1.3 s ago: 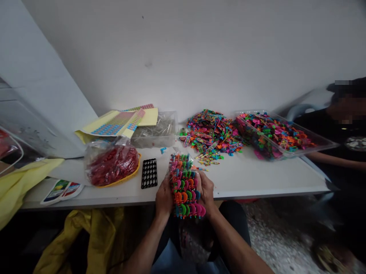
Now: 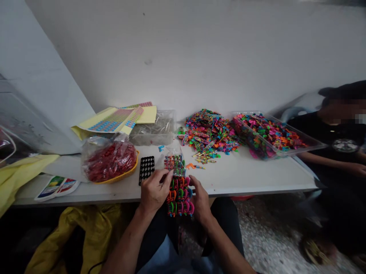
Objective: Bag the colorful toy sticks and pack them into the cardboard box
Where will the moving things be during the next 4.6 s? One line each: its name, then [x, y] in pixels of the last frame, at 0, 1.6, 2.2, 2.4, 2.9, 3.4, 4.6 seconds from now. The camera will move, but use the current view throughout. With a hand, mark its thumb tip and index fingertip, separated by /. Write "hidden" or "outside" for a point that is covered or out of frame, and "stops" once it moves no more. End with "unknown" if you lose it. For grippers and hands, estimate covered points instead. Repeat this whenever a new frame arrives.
rack of colorful toy sticks: [178, 187] [182, 194] [181, 182] [181, 184] [174, 185] [174, 184] [180, 182]
clear plastic bag: [174, 164] [180, 177] [179, 170] [179, 171] [172, 171] [170, 172] [179, 171]
left hand: [171, 175]/[171, 174] [170, 191]/[170, 193] [171, 192]/[172, 191] [168, 194]/[168, 191] [166, 197]/[168, 196] [166, 194]/[167, 195] [167, 189]/[170, 192]
right hand: [188, 189]/[188, 177] [195, 187]/[187, 185] [195, 193]/[189, 189] [194, 206]/[197, 191] [182, 207]/[181, 191] [184, 180]/[182, 179] [193, 176]/[187, 171]

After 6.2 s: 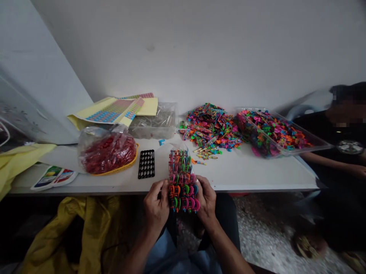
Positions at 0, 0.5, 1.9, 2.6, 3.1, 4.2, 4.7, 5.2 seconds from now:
rack of colorful toy sticks: [183, 183] [182, 182] [172, 191] [179, 168] [181, 165] [184, 158] [186, 158] [187, 157]
clear plastic bag: [181, 170] [181, 171] [171, 181] [179, 169] [181, 167] [182, 157] stops
right hand: [197, 184]/[193, 179] [182, 214]/[188, 180] [188, 193]/[182, 192] [197, 158]/[194, 162] [197, 159]/[196, 161] unknown

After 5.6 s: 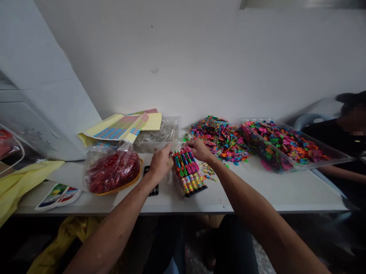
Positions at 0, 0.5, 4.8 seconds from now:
rack of colorful toy sticks: [188, 172] [186, 169] [182, 178]
left hand: [170, 155]/[174, 145] [173, 149]/[175, 141] [160, 134]/[160, 139]
right hand: [184, 151]/[185, 153] [187, 147]/[189, 150] [217, 143]/[222, 155]

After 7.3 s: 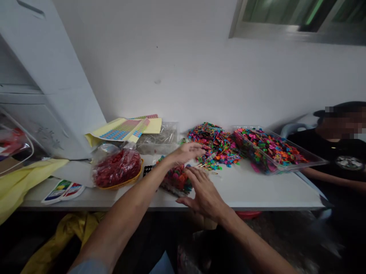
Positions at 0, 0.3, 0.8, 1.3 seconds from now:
rack of colorful toy sticks: [176, 180] [171, 176] [206, 174] hidden
clear plastic bag: [176, 178] [171, 175] [208, 180] hidden
left hand: [197, 145]/[196, 143] [151, 173]/[149, 173] [171, 191]/[168, 190] outside
right hand: [180, 199]/[182, 171] [168, 183]/[171, 157] [207, 176]/[214, 160] unknown

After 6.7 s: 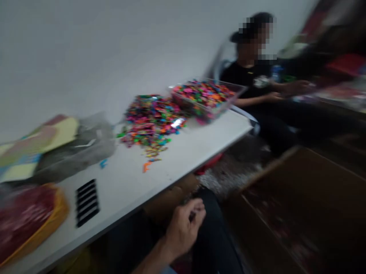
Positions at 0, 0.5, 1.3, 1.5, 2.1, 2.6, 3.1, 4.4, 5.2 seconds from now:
black perforated tray: [87, 202] [87, 202] [106, 190] [99, 196] [102, 192] stops
blue-topped toy stick: hidden hidden [146, 160] [150, 159] [160, 149] [119, 180] [108, 197] [109, 208] [79, 223]
handful of green and orange toy sticks: hidden hidden hidden hidden [128, 138] [100, 172] [99, 193] [84, 206] [59, 205]
left hand: [204, 212]/[205, 203] [70, 245]/[86, 236] [101, 201]/[93, 196] [106, 192]/[100, 184] [138, 138]/[131, 140] [104, 172]/[99, 169] [89, 182]/[92, 189] [74, 187]/[89, 192] [44, 186]/[73, 185]

